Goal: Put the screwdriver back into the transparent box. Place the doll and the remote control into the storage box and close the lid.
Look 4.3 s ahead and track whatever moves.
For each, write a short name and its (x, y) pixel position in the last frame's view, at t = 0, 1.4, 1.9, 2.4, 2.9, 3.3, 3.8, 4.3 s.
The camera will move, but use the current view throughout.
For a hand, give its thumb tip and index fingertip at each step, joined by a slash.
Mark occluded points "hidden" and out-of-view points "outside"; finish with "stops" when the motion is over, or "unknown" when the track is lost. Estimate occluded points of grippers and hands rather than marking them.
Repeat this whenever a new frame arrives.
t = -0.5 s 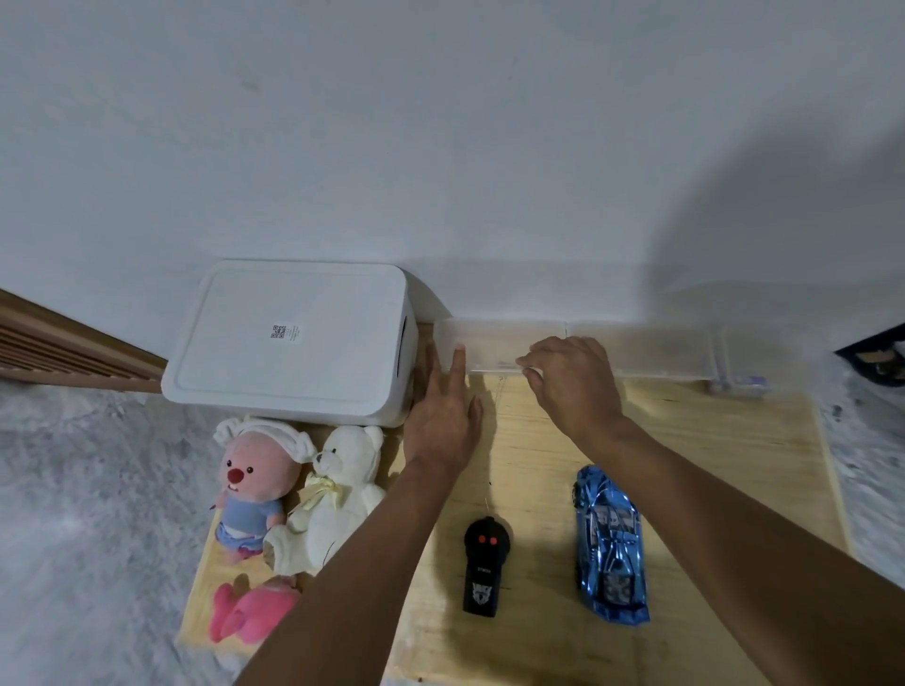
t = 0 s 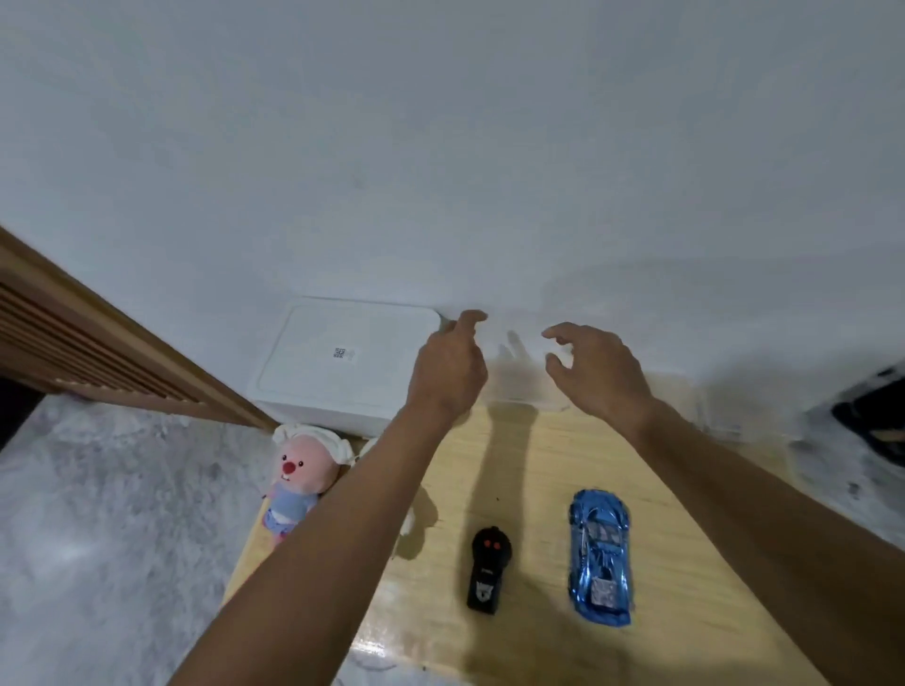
white storage box lid: (344, 354) (369, 353) (373, 349) (476, 340) (756, 594) (725, 603) (774, 590) (774, 590)
left hand: (466, 347)/(479, 311) (321, 383)/(306, 340) (317, 380)/(301, 337) (417, 380)/(403, 321) (749, 637)/(750, 547) (722, 630)/(728, 557) (498, 448)/(495, 415) (320, 498)/(314, 444)
right hand: (550, 354)/(545, 331) (352, 388)/(403, 343) (350, 382)/(393, 341) (446, 392)/(496, 341) outside/(839, 680) outside (562, 485)/(579, 453) (347, 511)/(388, 451)

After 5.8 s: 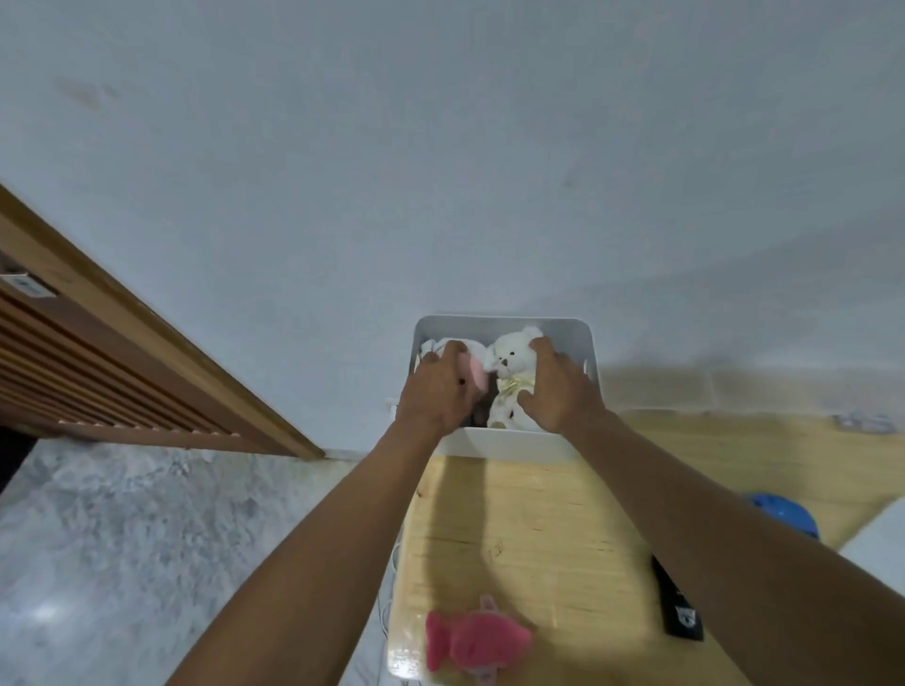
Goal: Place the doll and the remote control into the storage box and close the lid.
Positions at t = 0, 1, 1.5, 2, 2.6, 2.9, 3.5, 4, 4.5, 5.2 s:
white storage box lid: (882, 545) (882, 545) (882, 545) (882, 545) (882, 545) (882, 545) (882, 545) (882, 545) outside (638, 356)
pink doll in blue dress: (460, 375) (484, 418) stops
pink plush fish: (479, 639) (488, 619) (505, 413) (466, 370) (465, 366) (472, 389) (440, 388) stops
black remote control: (677, 603) (675, 585) (677, 445) (598, 362) (552, 404) (543, 409) (573, 418) stops
left hand: (474, 380)/(461, 350) (527, 653)/(516, 613) (549, 439)/(537, 407) (495, 388)/(483, 361) (477, 379)/(472, 352) (473, 400)/(467, 372) (672, 350)/(670, 335) outside outside (643, 384)/(598, 322)
right hand: (526, 395)/(534, 348) (663, 587)/(676, 548) (656, 439)/(664, 419) (587, 365)/(579, 344) (545, 414)/(536, 369) (538, 407)/(524, 396) (766, 373)/(751, 366) outside outside (705, 404)/(721, 358)

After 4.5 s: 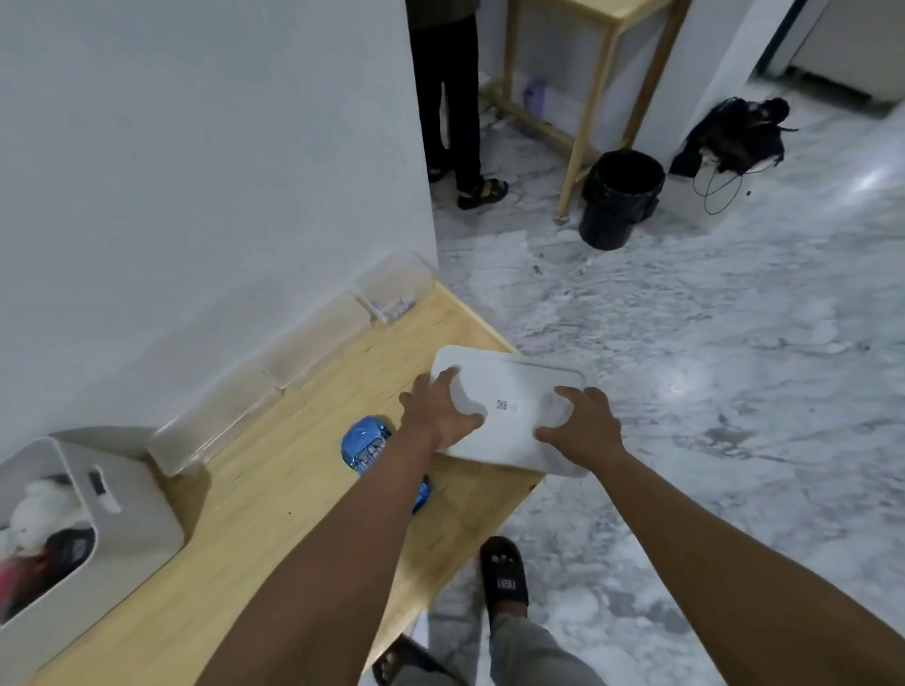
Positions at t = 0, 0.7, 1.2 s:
white storage box lid: (508, 406) (76, 452) outside
left hand: (484, 411)/(457, 363) (33, 508)/outside outside
right hand: (532, 431)/(556, 391) (88, 486)/(110, 415) outside

